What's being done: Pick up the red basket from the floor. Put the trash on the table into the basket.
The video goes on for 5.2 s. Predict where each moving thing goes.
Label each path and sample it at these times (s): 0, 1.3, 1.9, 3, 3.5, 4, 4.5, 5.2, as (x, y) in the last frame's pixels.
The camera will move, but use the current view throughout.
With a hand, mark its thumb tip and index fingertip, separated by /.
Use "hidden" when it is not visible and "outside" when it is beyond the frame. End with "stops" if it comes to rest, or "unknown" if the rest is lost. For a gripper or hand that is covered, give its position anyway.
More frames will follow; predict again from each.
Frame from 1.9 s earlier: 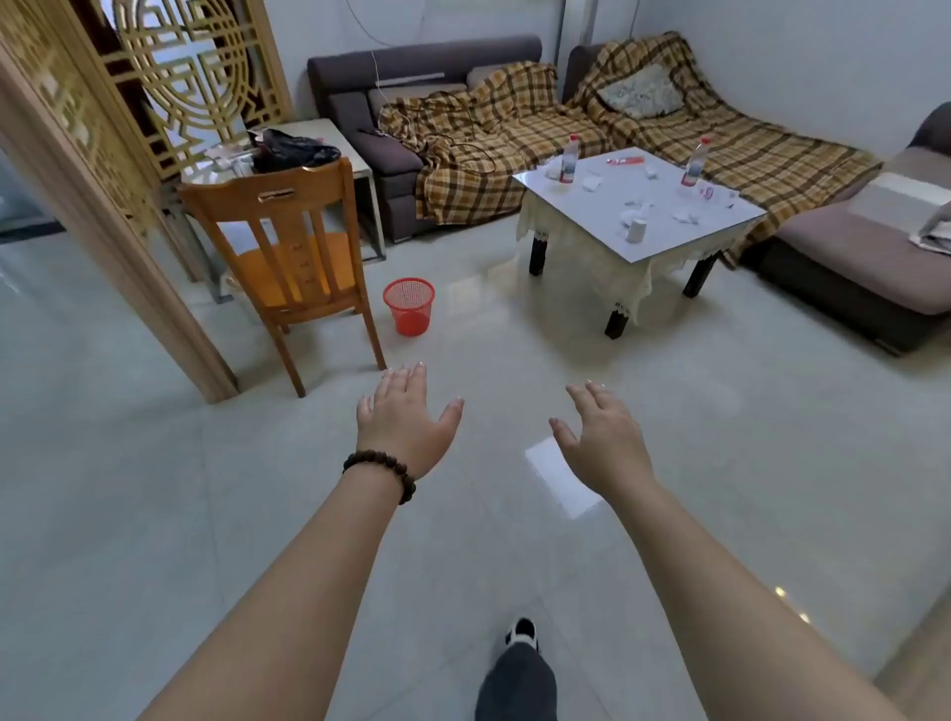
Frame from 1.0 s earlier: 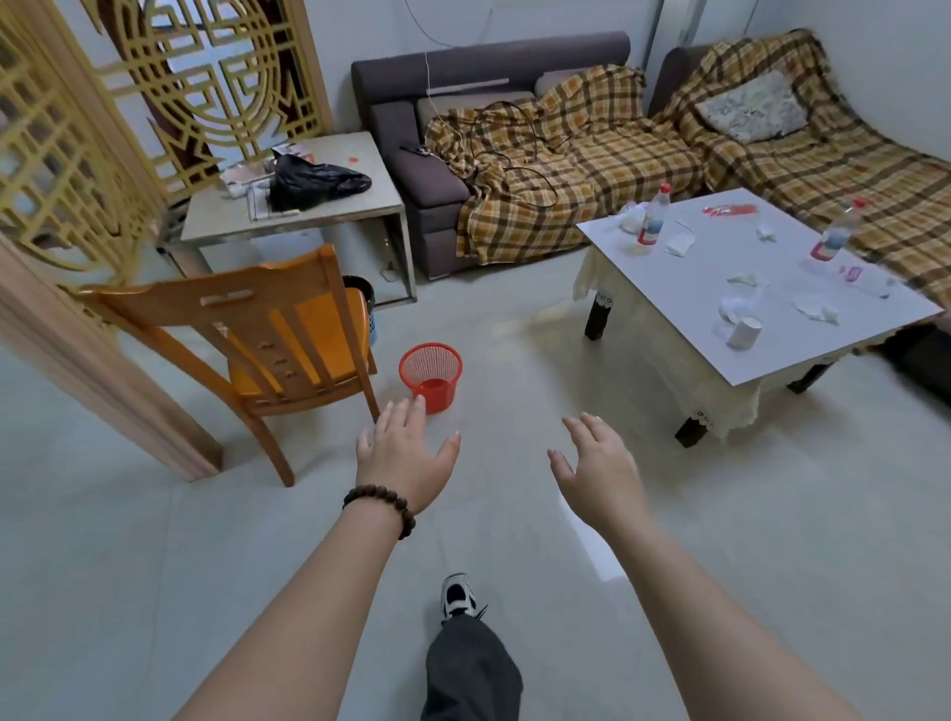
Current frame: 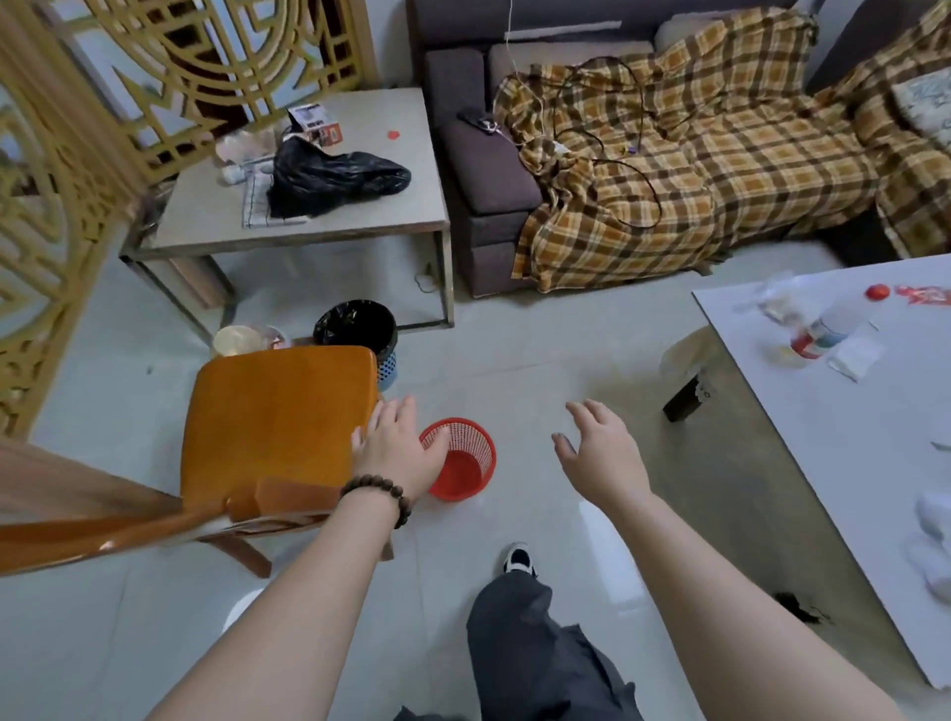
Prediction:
red plastic basket: (459, 459) (460, 466) (492, 382) (720, 247) (783, 223) (767, 231) (796, 220) (763, 191)
plastic bottle with red cap: (835, 324) (835, 324) (835, 324) (835, 324) (835, 324) (843, 306) (873, 206) (771, 201)
left hand: (442, 421)/(408, 391) (429, 460)/(421, 450) (440, 355)/(434, 344) (695, 186)/(699, 174) (773, 161)/(772, 151) (767, 170)/(760, 168) (797, 160)/(789, 157) (763, 133)/(757, 132)
right hand: (559, 429)/(572, 398) (485, 457)/(490, 440) (544, 369)/(545, 347) (801, 256)/(806, 231) (888, 264)/(909, 264) (887, 283)/(889, 285) (924, 185)/(940, 177) (817, 198)/(835, 193)

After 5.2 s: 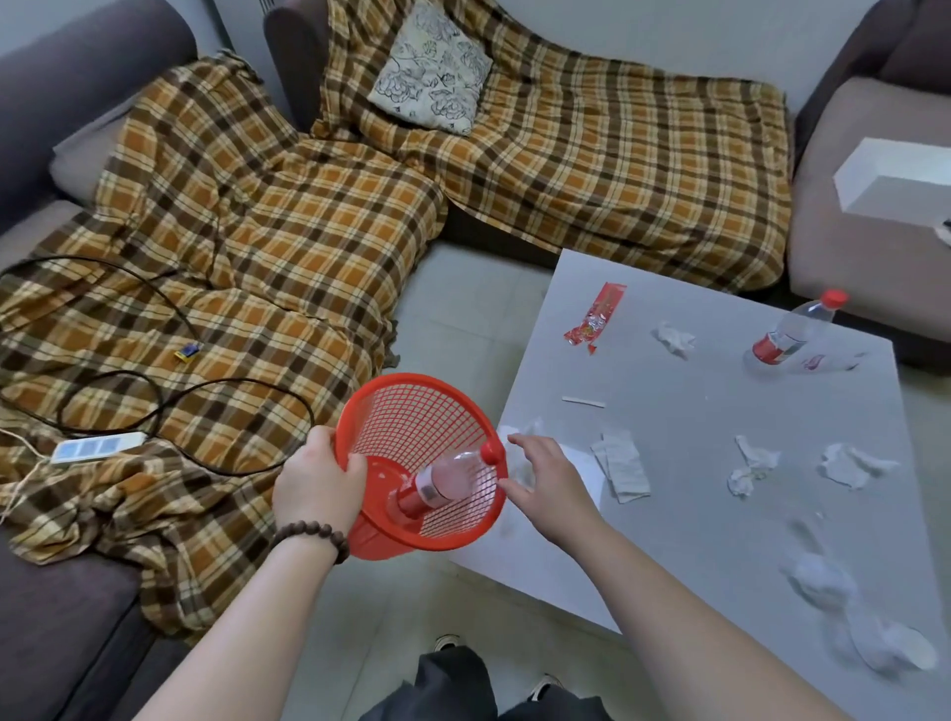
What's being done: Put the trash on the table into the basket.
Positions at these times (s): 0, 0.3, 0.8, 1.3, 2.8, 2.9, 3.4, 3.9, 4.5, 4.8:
red plastic basket: (419, 464) (404, 461) (408, 462) (422, 456) (533, 437) (543, 444) (536, 478) (573, 484) (640, 500) (706, 518)
plastic bottle with red cap: (444, 482) (421, 455) (437, 456) (442, 458) (557, 429) (567, 434) (558, 459) (587, 470) (658, 494) (730, 514)
crumpled translucent plastic bag: (522, 464) (522, 464) (516, 469) (517, 437) (516, 471) (533, 481) (530, 506) (547, 516) (610, 555) (677, 571)
flat white paper napkin: (621, 464) (621, 464) (621, 464) (621, 464) (621, 464) (621, 464) (621, 471) (648, 440) (614, 505) (682, 525)
left hand: (350, 446)/(339, 440) (340, 455)/(328, 447) (350, 466)/(340, 456) (364, 458)/(354, 458) (490, 452)/(480, 453) (502, 462)/(493, 467) (504, 500)/(486, 502) (527, 511)/(524, 509) (583, 509)/(572, 503) (650, 525)/(637, 521)
right hand: (499, 475)/(504, 437) (537, 491)/(547, 457) (529, 481)/(523, 453) (543, 435)/(536, 430) (662, 499)/(649, 475) (658, 497)/(642, 476) (644, 488)/(626, 480) (670, 458)/(656, 447) (668, 535)/(666, 482) (803, 576)/(802, 533)

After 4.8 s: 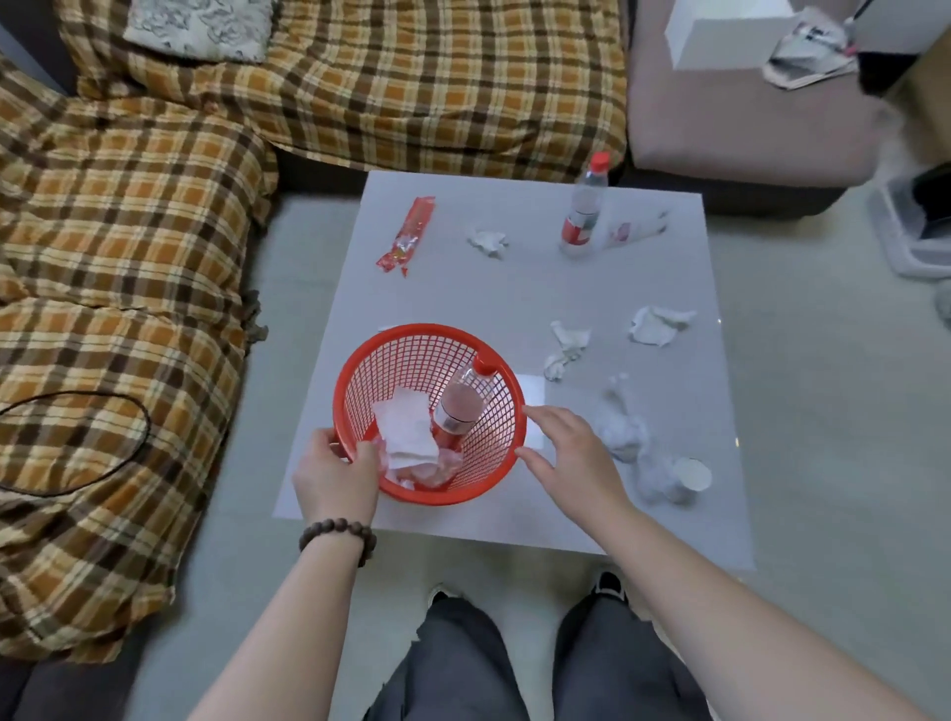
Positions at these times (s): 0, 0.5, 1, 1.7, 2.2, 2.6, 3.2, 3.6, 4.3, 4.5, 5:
red plastic basket: (428, 413) (532, 433) (566, 469) (617, 463) (613, 468) (545, 486) (531, 518) (542, 511) (571, 485) (607, 475) (755, 446)
plastic bottle with red cap: (462, 403) (566, 412) (600, 445) (639, 463) (600, 463) (571, 462) (557, 482) (570, 488) (615, 467) (653, 465) (807, 436)
crumpled translucent plastic bag: (428, 470) (545, 487) (584, 524) (632, 519) (607, 527) (555, 540) (539, 561) (544, 568) hidden hidden hidden
flat white paper napkin: (406, 427) (521, 448) (560, 482) (601, 476) (597, 492) (532, 505) (517, 523) (515, 524) hidden hidden hidden
white paper cup: (681, 477) (681, 477) (677, 477) (670, 426) (590, 451) (527, 469) (514, 484) (523, 487) (562, 457) (600, 449) (753, 425)
clear thin plastic bag: (623, 428) (623, 428) (623, 428) (623, 428) (623, 428) (623, 428) (641, 467) (637, 450) (563, 525) (593, 517) (743, 487)
left hand: (363, 436)/(352, 434) (484, 475)/(463, 471) (519, 510)/(509, 507) (571, 494)/(561, 495) (555, 500)/(551, 499) (498, 534)/(489, 533) (479, 574)/(476, 569) (481, 561)/(481, 558) (503, 525)/(499, 522) (532, 514)/(526, 507) (684, 478)/(688, 477)
right hand: (517, 443)/(523, 403) (701, 485)/(705, 441) (693, 486)/(675, 461) (686, 447)/(678, 403) (617, 477)/(595, 427) (643, 450)/(629, 421) (642, 451)/(628, 448) (643, 445)/(631, 424) (639, 460)/(645, 392) (684, 471)/(693, 412) (843, 450)/(823, 396)

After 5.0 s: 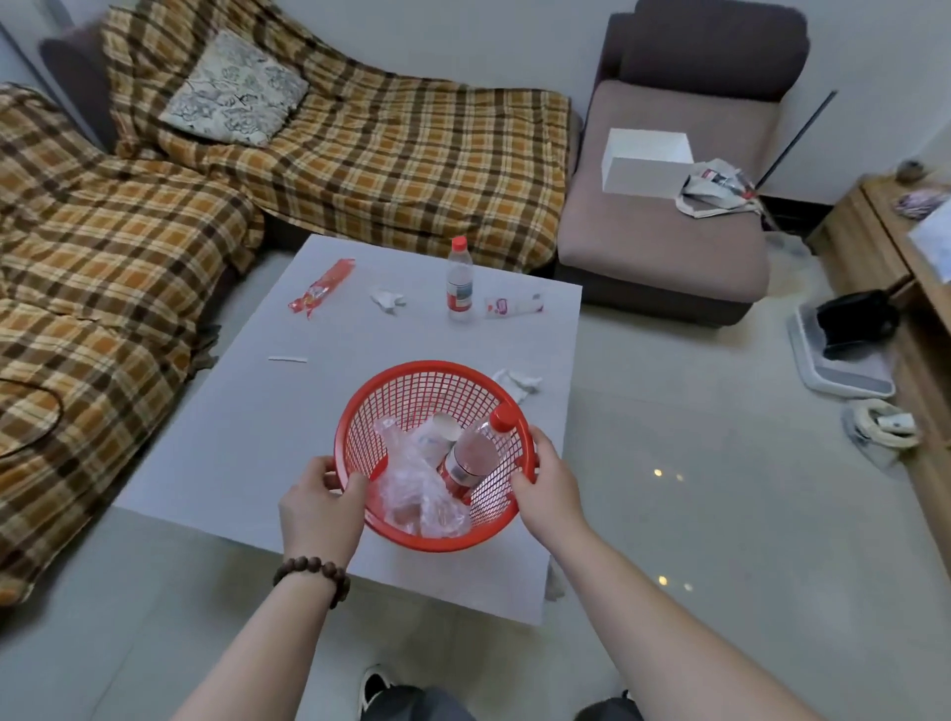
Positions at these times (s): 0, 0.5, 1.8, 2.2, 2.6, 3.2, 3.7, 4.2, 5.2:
red plastic basket: (432, 455) (580, 436) (445, 330) (462, 381) (467, 418) (460, 417) (464, 391) (453, 445) (471, 425)
plastic bottle with red cap: (475, 452) (616, 424) (464, 306) (465, 355) (466, 390) (460, 389) (450, 349) (447, 418) (467, 400)
white paper cup: (435, 437) (578, 422) (440, 318) (445, 370) (450, 405) (444, 410) (440, 380) (436, 442) (455, 425)
clear thin plastic bag: (415, 488) (660, 463) (498, 275) (498, 324) (494, 368) (494, 364) (519, 335) (503, 381) (522, 362)
large crumpled white tissue: (517, 384) (517, 384) (517, 384) (517, 384) (510, 392) (473, 337) (479, 408) (476, 459) (491, 442)
twisted white tissue: (427, 391) (427, 391) (427, 391) (427, 391) (427, 391) (427, 391) (427, 391) (420, 404) (396, 381)
left hand: (357, 468)/(355, 466) (510, 463)/(498, 460) (426, 367)/(426, 365) (466, 416)/(459, 425) (475, 451)/(464, 454) (472, 453)/(469, 464) (472, 435)/(468, 447) (474, 487)/(471, 501) (479, 468)/(476, 481)
right hand: (520, 473)/(513, 427) (658, 442)/(639, 394) (486, 303)/(456, 287) (496, 347)/(475, 343) (524, 381)/(499, 390) (484, 335)/(483, 338) (492, 390)/(447, 387) (448, 376)/(428, 378) (437, 343)/(430, 348)

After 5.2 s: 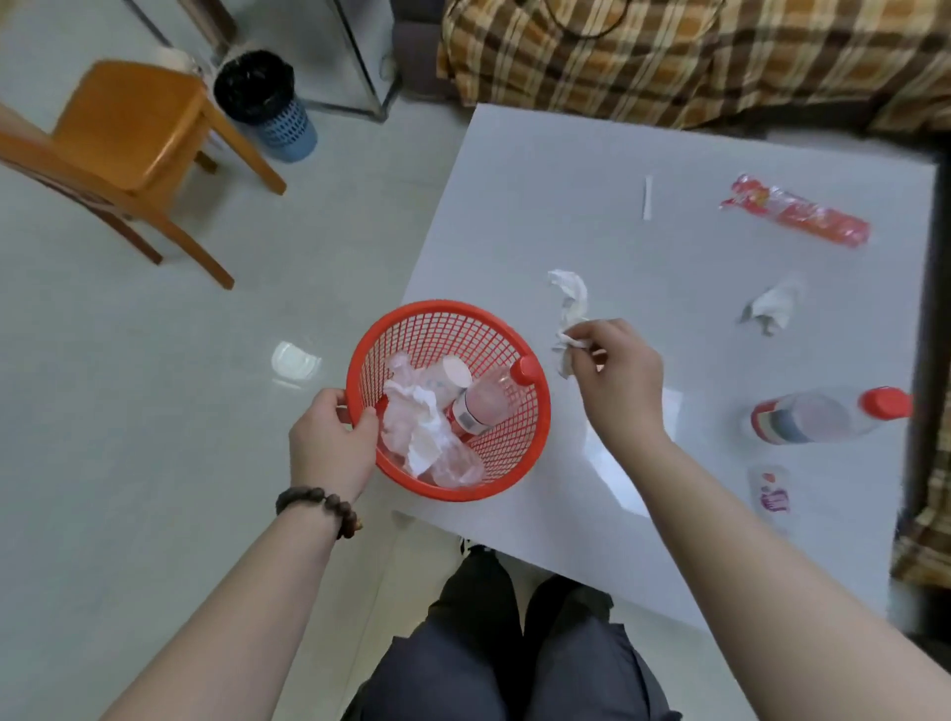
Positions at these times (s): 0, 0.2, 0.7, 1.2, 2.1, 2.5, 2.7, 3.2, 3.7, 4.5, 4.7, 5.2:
red plastic basket: (447, 400) (472, 390) (547, 384) (660, 459) (683, 548) (821, 593) (789, 574) (725, 546) (682, 531) (733, 539) (733, 537) (838, 555)
plastic bottle with red cap: (490, 398) (504, 404) (605, 394) (721, 450) (734, 529) (910, 592) (873, 575) (793, 538) (744, 525) (854, 513) (861, 524) outside
plastic bottle with red cap: (822, 416) (822, 416) (822, 416) (822, 416) (822, 416) (822, 416) (822, 416) (800, 430) (901, 454) (694, 479) (703, 473) (802, 497)
white paper cup: (447, 378) (477, 372) (562, 354) (673, 426) (678, 507) (831, 524) hidden hidden hidden hidden hidden hidden
clear thin plastic bag: (453, 462) (483, 456) (543, 460) (679, 529) (710, 621) hidden hidden hidden hidden hidden hidden hidden
large crumpled white tissue: (418, 424) (444, 411) (507, 399) (635, 491) (653, 583) (750, 628) (730, 611) (679, 603) (637, 593) (667, 628) (654, 620) (768, 638)
twisted white tissue: (569, 317) (499, 315) (555, 381) (701, 465) (718, 548) (830, 541) hidden hidden hidden hidden hidden hidden
clear wrapper with purple logo: (773, 497) (773, 497) (773, 497) (807, 526) (820, 510) (684, 529) (717, 549) (676, 542) (635, 526) (635, 534) (636, 518) (724, 535)
left hand: (368, 400)/(361, 398) (395, 392)/(390, 387) (464, 376)/(459, 369) (587, 479)/(572, 470) (611, 578)/(603, 573) (706, 581)/(717, 582) (685, 575)/(688, 568) (630, 565)/(636, 561) (591, 550)/(591, 550) (608, 536)/(605, 547) (603, 529)/(594, 528) (716, 541)/(706, 535)
right hand: (578, 350)/(564, 338) (520, 360)/(503, 346) (607, 425)/(606, 384) (827, 577)/(856, 529) (849, 549)/(908, 475) (721, 595)/(735, 501) (782, 559)/(792, 471) (868, 436)/(843, 406) outside (844, 610)/(824, 555) (942, 602)/(938, 533) outside

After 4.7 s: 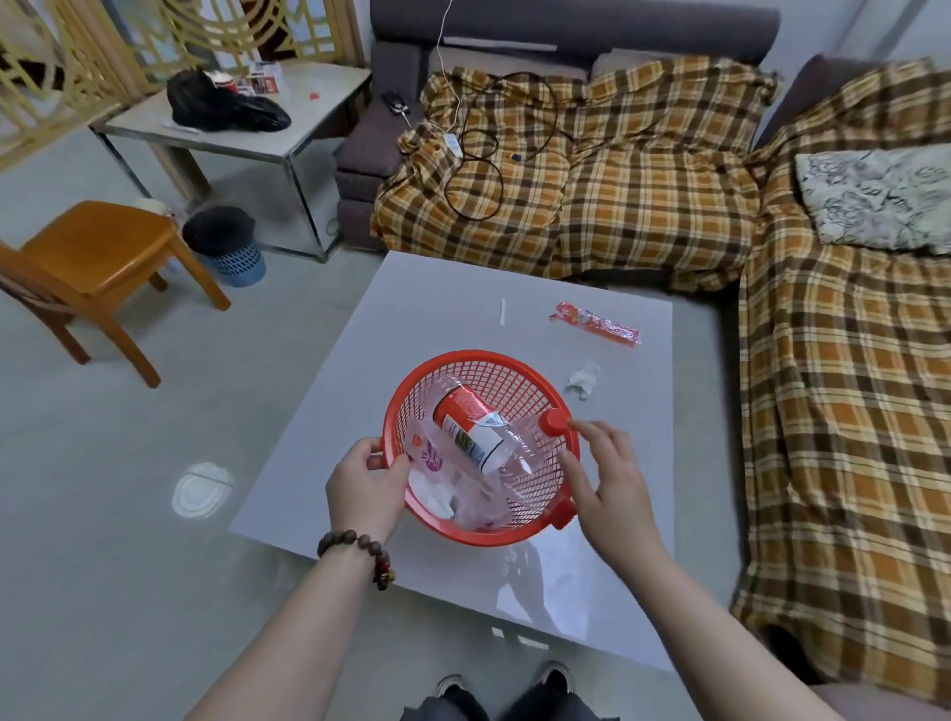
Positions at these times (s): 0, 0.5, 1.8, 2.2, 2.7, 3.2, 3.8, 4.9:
red plastic basket: (480, 447) (541, 460) (726, 364) (635, 324) (595, 379) (600, 417) (595, 349) (559, 341)
plastic bottle with red cap: (539, 431) (606, 450) (761, 339) (654, 293) (586, 345) (573, 386) (582, 322) (546, 312)
plastic bottle with red cap: (484, 436) (542, 449) (699, 368) (616, 335) (578, 394) (585, 436) (577, 367) (544, 358)
large crumpled white tissue: (431, 494) (492, 499) (717, 405) (643, 360) (627, 397) hidden hidden hidden
clear wrapper with purple logo: (446, 468) (527, 480) (772, 364) (664, 315) (618, 373) (621, 417) (617, 344) (570, 339)
small crumpled white tissue: (582, 381) (582, 381) hidden hidden hidden (575, 386) (554, 296) (521, 324)
left hand: (406, 445)/(401, 445) (470, 449)/(465, 446) (685, 381)/(675, 377) (613, 351)/(605, 352) (609, 410)/(602, 416) (638, 450)/(629, 443) (618, 384)/(606, 383) (575, 359)/(560, 365)
right hand: (559, 451)/(561, 422) (615, 497)/(618, 459) (786, 370)/(764, 344) (679, 311)/(653, 291) (601, 344)/(581, 344) (596, 369)/(579, 388) (560, 299)/(540, 297) (513, 315)/(506, 319)

